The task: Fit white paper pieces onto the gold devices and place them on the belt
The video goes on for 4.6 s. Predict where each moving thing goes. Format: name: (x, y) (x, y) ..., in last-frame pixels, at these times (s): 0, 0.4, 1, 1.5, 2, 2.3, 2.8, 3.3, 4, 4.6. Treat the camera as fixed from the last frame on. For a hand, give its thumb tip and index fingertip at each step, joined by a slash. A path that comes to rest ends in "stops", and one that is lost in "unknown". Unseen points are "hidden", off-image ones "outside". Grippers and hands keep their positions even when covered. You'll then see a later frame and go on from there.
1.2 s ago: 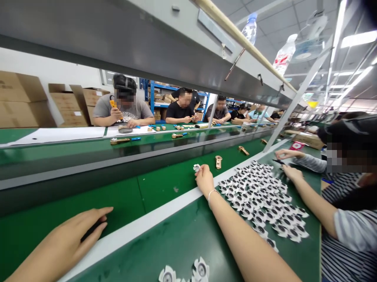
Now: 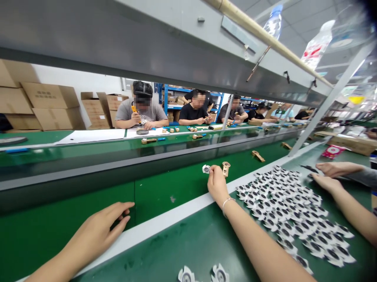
gold handheld fan body: (226, 168) (226, 168) (226, 168) (209, 173) (193, 177) (120, 231) (120, 221) (131, 232) (129, 237) (125, 227)
white bladed piece: (206, 168) (162, 182) hidden (205, 175) (195, 172) (105, 256) (115, 237) (123, 240) (115, 248) (120, 235)
left hand: (127, 219)/(132, 206) (126, 217)/(134, 206) (126, 217)/(134, 207) (126, 216)/(134, 207) (132, 216)/(137, 208) (138, 216)/(155, 225) (136, 223)/(137, 231) (141, 237)/(142, 241) (138, 245)/(148, 228) (139, 230)/(141, 228)
right hand: (206, 168)/(207, 169) (186, 181)/(181, 184) (182, 199)/(174, 201) (207, 175)/(209, 171) (201, 173)/(201, 172) (157, 238)/(149, 247) (159, 220)/(158, 227) (160, 215)/(163, 215) (159, 212)/(165, 212) (159, 213)/(160, 207)

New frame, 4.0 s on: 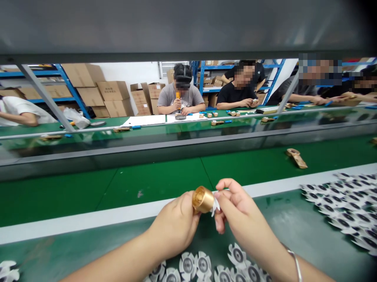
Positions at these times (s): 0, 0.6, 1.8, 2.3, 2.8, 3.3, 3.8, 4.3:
gold handheld fan body: (199, 201) (196, 192) (159, 170) (149, 168) (80, 178) stops
white bladed piece: (215, 205) (205, 197) (163, 169) (151, 166) (135, 168) stops
gold handheld fan body: (297, 158) (297, 158) (271, 160) (264, 159) (179, 192) (174, 189) (176, 189) (187, 193)
white bladed piece: hidden hidden (237, 256) (237, 256) (237, 256) (237, 257) (238, 252) (212, 209)
left hand: (193, 211)/(200, 200) (193, 199)/(193, 199) (157, 168)/(155, 163) (160, 169)/(156, 160) (186, 182)/(195, 188) (177, 179)/(183, 183) (179, 180)/(185, 183) (195, 198)/(195, 200)
right hand: (214, 189)/(218, 190) (215, 190)/(214, 185) (265, 168)/(271, 164) (267, 168)/(271, 169) (196, 214)/(190, 211) (244, 242)/(232, 245) (242, 244)/(237, 242) (214, 202)/(217, 203)

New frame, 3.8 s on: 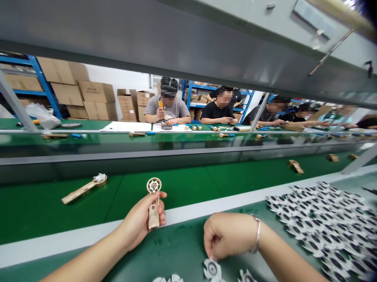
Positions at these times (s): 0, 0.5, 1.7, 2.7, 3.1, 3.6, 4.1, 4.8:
gold handheld fan body: (154, 203) (163, 208) (169, 217) (153, 188) (120, 200) (39, 230) stops
white bladed piece: (212, 269) (187, 224) (182, 222) hidden hidden hidden hidden (88, 227)
gold handheld fan body: (296, 166) (296, 166) (296, 166) (296, 166) (296, 166) (296, 166) (296, 166) (252, 169)
left hand: (159, 193)/(164, 197) (174, 212)/(173, 215) (181, 233)/(178, 211) (151, 192)/(149, 193) (152, 194)/(153, 183) (155, 196)/(157, 186) (157, 200)/(161, 192) (156, 200)/(160, 195)
right hand: (216, 260)/(212, 259) (191, 216)/(194, 217) (186, 211)/(189, 207) (208, 191)/(206, 180) (209, 185)/(209, 179) (229, 178)/(231, 176) (240, 175)/(245, 173) (243, 175)/(249, 173)

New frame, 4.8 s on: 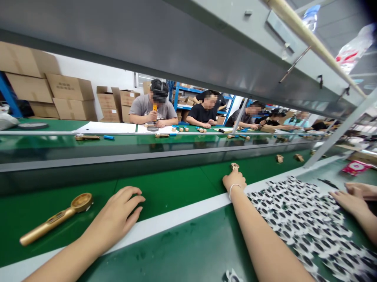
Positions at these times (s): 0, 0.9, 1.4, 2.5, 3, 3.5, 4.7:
gold handheld fan body: (235, 168) (138, 240) (150, 215) (177, 239) (185, 254) (189, 258) (140, 197)
white bladed piece: hidden outside outside (209, 256) (198, 276) (200, 273) (147, 199)
left hand: (139, 208)/(143, 202) (154, 214)/(153, 215) (147, 204)/(150, 207) (171, 242)/(169, 244) (175, 258)/(177, 260) (174, 265)/(175, 272) (144, 206)/(130, 209)
right hand: (227, 174)/(232, 172) (208, 239)/(199, 234) (246, 274)/(228, 271) (208, 238)/(204, 228) (199, 253)/(200, 243) (201, 249)/(204, 242) (215, 254)/(215, 254)

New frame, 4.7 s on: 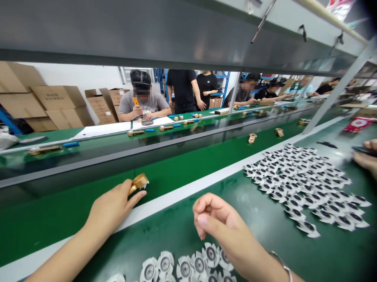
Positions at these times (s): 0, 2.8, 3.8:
gold handheld fan body: (137, 184) outside outside
white bladed piece: (145, 185) outside outside
left hand: (143, 191)/(132, 195) (179, 267)/outside (152, 192)/(143, 205)
right hand: (198, 214)/(201, 216) (181, 267)/(194, 274) (190, 256)/(197, 257)

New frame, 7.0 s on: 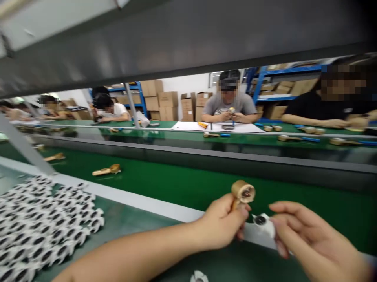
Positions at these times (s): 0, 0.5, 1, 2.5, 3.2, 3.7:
gold handheld fan body: (240, 200) (260, 212) (261, 219) (199, 182) stops
white bladed piece: (264, 225) (273, 223) (277, 231) hidden (198, 182) (198, 182)
gold handheld fan body: outside outside outside (219, 186) (229, 193) (245, 206)
white bladed piece: hidden hidden hidden hidden (256, 253) (269, 220)
left hand: (252, 210)/(249, 211) (254, 222)/(254, 226) (244, 227)/(250, 230) (231, 187)/(228, 189) (243, 202)/(238, 202) (255, 224)/(252, 224)
right hand: (273, 221)/(274, 211) (282, 215)/(286, 208) (291, 214)/(286, 208) (274, 266)/(263, 261) (266, 249)/(260, 256) (277, 217)/(280, 210)

